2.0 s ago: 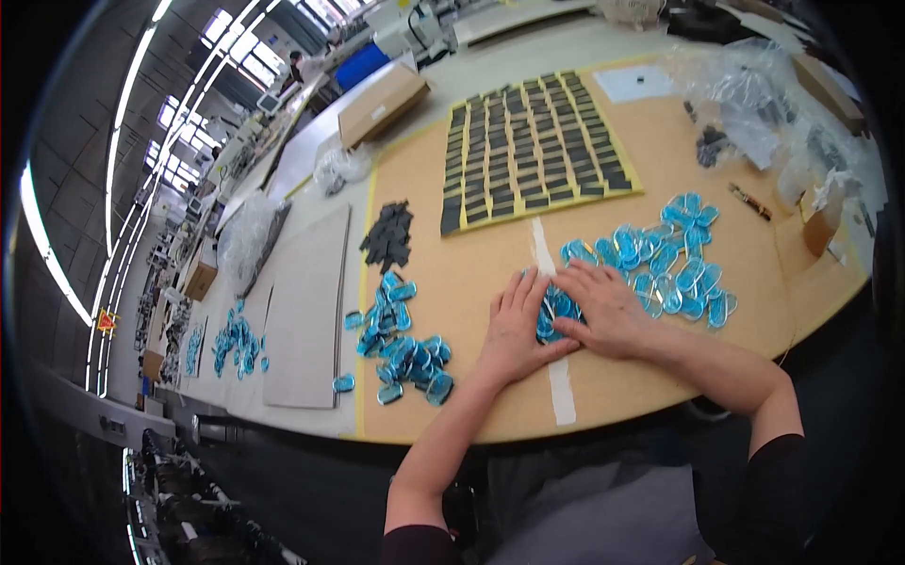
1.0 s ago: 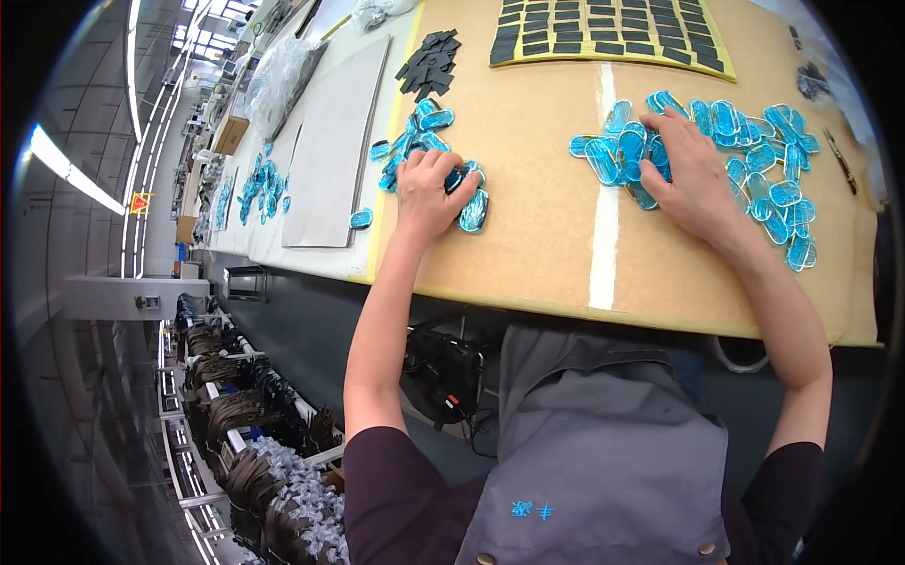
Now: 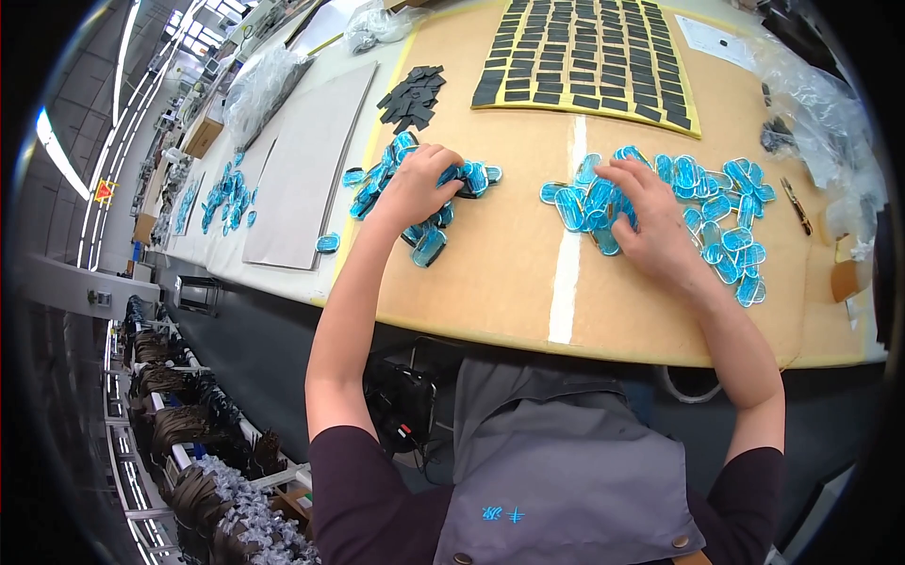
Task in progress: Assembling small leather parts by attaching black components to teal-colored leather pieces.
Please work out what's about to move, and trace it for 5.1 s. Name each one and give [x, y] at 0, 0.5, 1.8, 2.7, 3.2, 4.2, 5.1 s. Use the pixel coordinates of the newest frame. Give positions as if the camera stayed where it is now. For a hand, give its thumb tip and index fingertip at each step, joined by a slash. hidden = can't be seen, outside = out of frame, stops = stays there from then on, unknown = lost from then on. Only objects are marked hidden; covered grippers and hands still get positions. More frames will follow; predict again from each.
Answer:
teal oval buckle: [450, 175] [580, 166] [604, 202] hidden hidden hidden hidden
teal oval buckle: hidden hidden hidden hidden hidden [617, 182] [649, 251]
bunch of black strips: hidden hidden hidden [622, 189] [644, 198] [653, 198] [649, 187]
left hand: [457, 185]/[460, 166] [568, 147]/[577, 134] [597, 204]/[600, 192] [632, 245]/[650, 236] [443, 154]/[450, 132] [612, 200]/[619, 169] [630, 247]/[642, 239]
right hand: [629, 218]/[611, 177] [615, 205]/[615, 188] [611, 199]/[606, 206] [628, 196]/[626, 206] [647, 196]/[632, 177] [627, 196]/[624, 198] [653, 181]/[652, 193]

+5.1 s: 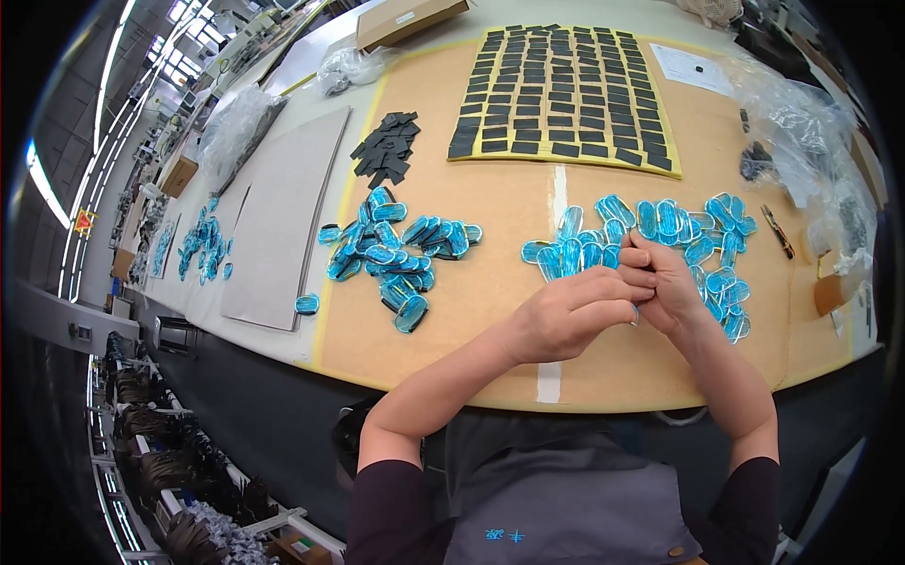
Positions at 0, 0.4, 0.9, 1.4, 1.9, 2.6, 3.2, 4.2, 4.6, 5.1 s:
teal oval buckle: hidden hidden [417, 206] [584, 264] [613, 299] hidden hidden hidden hidden hidden
teal oval buckle: hidden hidden hidden hidden hidden hidden [452, 201] [596, 287] [608, 295] [621, 328]
bunch of black strips: [631, 242] [649, 239] [633, 267] [626, 267] [616, 278] [636, 261] [633, 286] hidden hidden [649, 299]
left hand: [614, 309]/[627, 304] [448, 222]/[462, 200] [424, 218]/[428, 200] [580, 270]/[582, 248] [606, 309]/[612, 302] [463, 216]/[470, 193] [451, 203]/[446, 194] [592, 284]/[600, 261] [593, 306]/[613, 301] [600, 340]/[606, 358]
right hand: [634, 234]/[634, 247] [650, 221]/[636, 215] [625, 242]/[615, 241] [607, 268]/[595, 271] [617, 258]/[610, 281] [639, 231]/[620, 234] [623, 250]/[610, 264] [615, 272]/[610, 284] [610, 269]/[606, 285] [662, 277]/[650, 296]

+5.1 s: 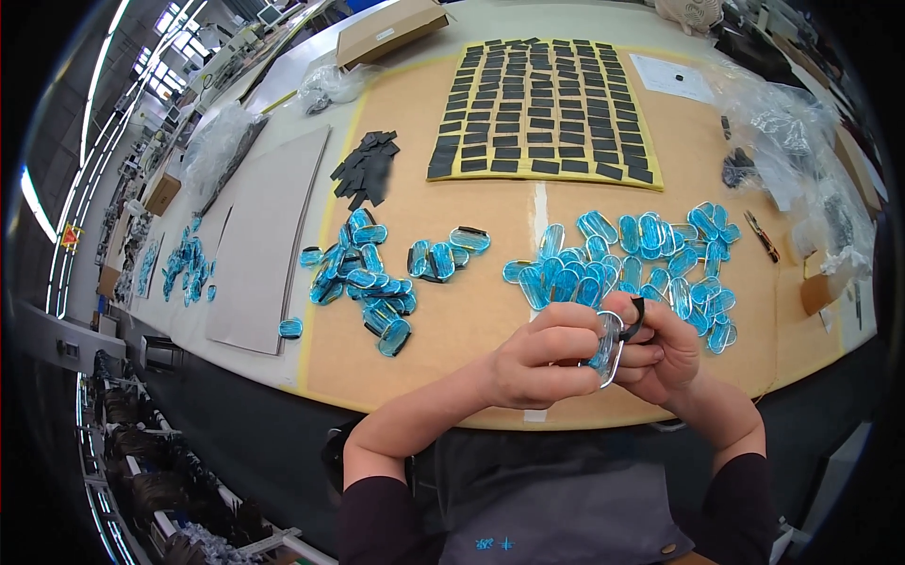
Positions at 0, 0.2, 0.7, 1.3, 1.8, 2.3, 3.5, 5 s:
teal oval buckle: [470, 240] [470, 240] [469, 241] [577, 296] [587, 323] [577, 316] [583, 325] [562, 324]
bunch of black strips: [635, 318] [767, 225] [643, 282] [616, 296] [618, 301] [620, 306] [613, 316] [632, 277]
left hand: [586, 361]/[592, 379] [582, 365]/[593, 369] [463, 247]/[443, 230] [564, 294]/[562, 280] [569, 317]/[568, 306] [560, 310]/[562, 299] [576, 326]/[581, 308] [452, 264]/[464, 239]
right hand: [647, 295]/[635, 315] [750, 211]/[742, 216] [639, 256]/[627, 251] [593, 301]/[580, 297] [598, 311]/[590, 318] [592, 313]/[583, 316] [592, 320]/[590, 323] [635, 257]/[624, 265]

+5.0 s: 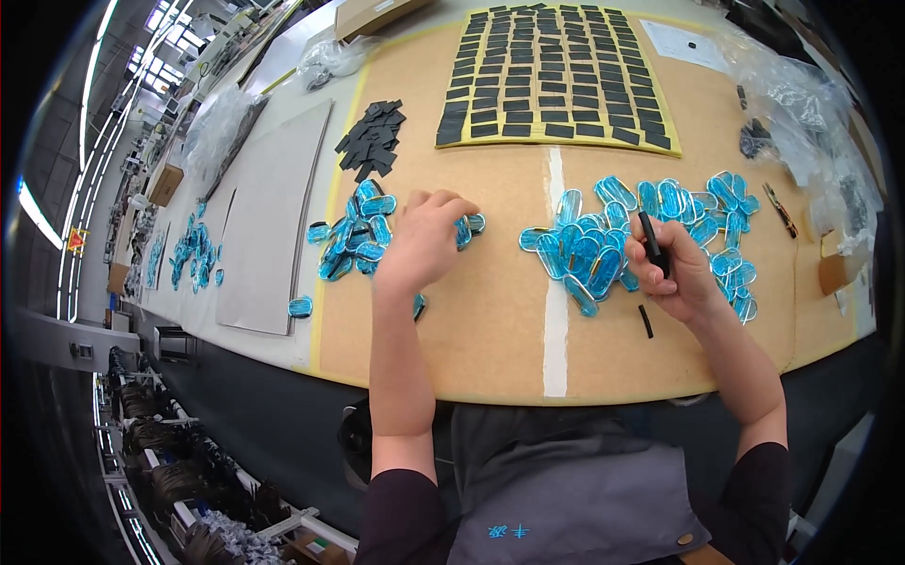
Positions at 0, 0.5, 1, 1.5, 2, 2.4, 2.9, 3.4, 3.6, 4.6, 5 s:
teal oval buckle: [462, 230] [525, 218] [575, 267] [581, 282] [580, 286] [587, 293] [597, 299] [597, 285] [603, 305] hidden hidden
teal oval buckle: hidden hidden [468, 247] [468, 247] [468, 247] [468, 247] [468, 247] [468, 247] [468, 247] [467, 213] [582, 276]
bunch of black strips: [653, 246] [651, 271] [636, 273] [631, 279] [625, 289] [625, 286] [632, 286] [635, 266] [684, 223] [633, 319] [644, 283]
short black strip: [646, 322] [646, 322] [646, 322] [646, 322] [646, 322] [646, 322] [646, 322] [646, 322] [646, 322] [636, 348] [613, 250]
left hand: [465, 233]/[477, 208] [528, 236]/[525, 223] [580, 277]/[578, 265] [584, 295]/[587, 282] [574, 295]/[590, 264] [588, 303]/[599, 272] [601, 307]/[598, 284] [589, 296]/[603, 279] [587, 306]/[601, 296] [470, 224]/[463, 209] [578, 284]/[580, 269]
right hand: [656, 225]/[645, 233] [633, 245]/[639, 266] [601, 290]/[606, 281] [597, 300]/[606, 289] [597, 301]/[597, 295] [602, 297]/[601, 304] [609, 294]/[613, 301] [632, 248]/[640, 265] [684, 197]/[678, 212] [619, 333]/[632, 335] [625, 263]/[620, 260]

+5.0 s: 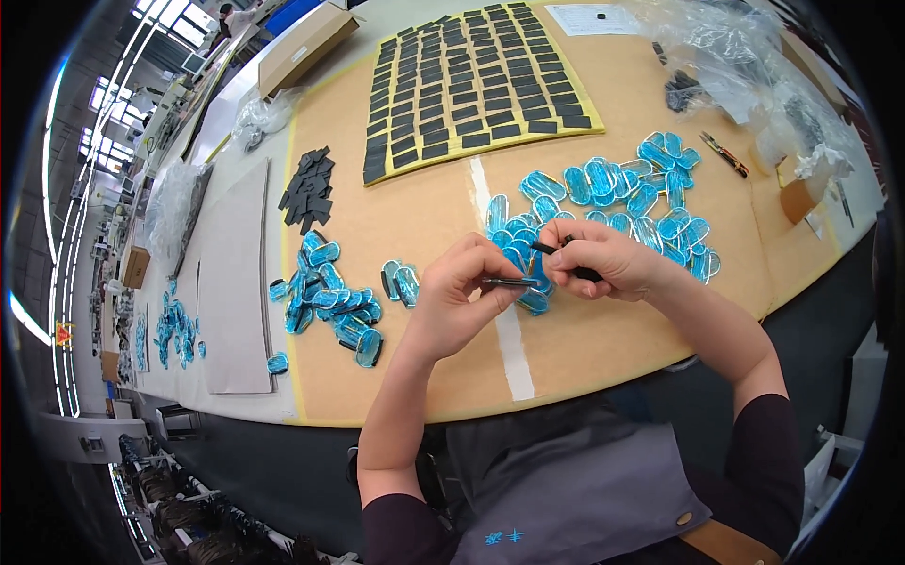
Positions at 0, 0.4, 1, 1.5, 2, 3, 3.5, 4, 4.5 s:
teal oval buckle: [511, 282] [523, 291] [547, 289] [551, 318] [478, 272] hidden hidden hidden hidden
teal oval buckle: [409, 285] [409, 285] [409, 285] [409, 285] [409, 285] [409, 285] [409, 285] [457, 268] [497, 275]
teal oval buckle: [392, 278] [392, 278] [392, 278] [392, 278] [392, 278] [392, 278] [408, 278] [476, 269] hidden
bunch of black strips: hidden hidden hidden hidden hidden [558, 191] [552, 232] [545, 264] hidden
left hand: [515, 288]/[513, 274] [533, 304]/[528, 290] [525, 282]/[529, 271] [534, 312]/[547, 261] [485, 273]/[472, 235] [520, 279]/[517, 258] [413, 273]/[392, 268] [450, 250]/[441, 251] [469, 254]/[490, 247]
right hand: [558, 257]/[553, 255] [540, 290]/[546, 282] [776, 344]/[767, 338] [644, 315]/[648, 298] [488, 282]/[488, 273] [562, 190]/[543, 188] [551, 215]/[538, 222] [505, 273]/[506, 263] [514, 269]/[512, 277]

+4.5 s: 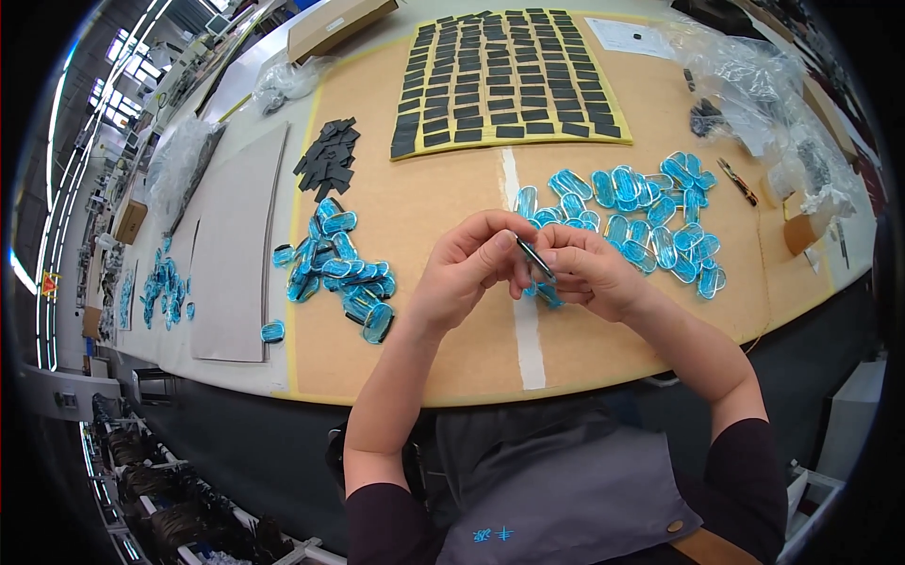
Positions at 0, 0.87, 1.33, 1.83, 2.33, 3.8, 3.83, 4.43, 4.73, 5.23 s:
teal oval buckle: [533, 256] [543, 262] [568, 290] hidden hidden hidden hidden hidden hidden hidden
teal oval buckle: hidden hidden hidden [510, 245] [533, 248] [516, 309] stops
teal oval buckle: [378, 323] [378, 323] [378, 323] [378, 323] [378, 323] [378, 323] [378, 323] [424, 304] [525, 272] [528, 276]
bunch of black strips: hidden hidden [591, 207] [600, 229] [580, 247] [598, 217] [598, 218] [584, 242] [575, 257] [567, 257]
left hand: [505, 233]/[525, 229] [540, 268]/[544, 256] [562, 294]/[571, 278] [516, 262]/[510, 241] [537, 265]/[524, 260] [512, 261]/[499, 245] [492, 246]/[478, 231] [425, 306]/[416, 291] [522, 266]/[521, 232] [522, 271]/[526, 249]
right hand: [546, 253]/[541, 262] [545, 258]/[544, 274] [593, 186]/[580, 200] [590, 197]/[577, 217] [543, 252]/[543, 249] [597, 191]/[591, 201] [594, 193]/[589, 203] [536, 268]/[530, 277] [547, 265]/[538, 265] [540, 263]/[536, 272]

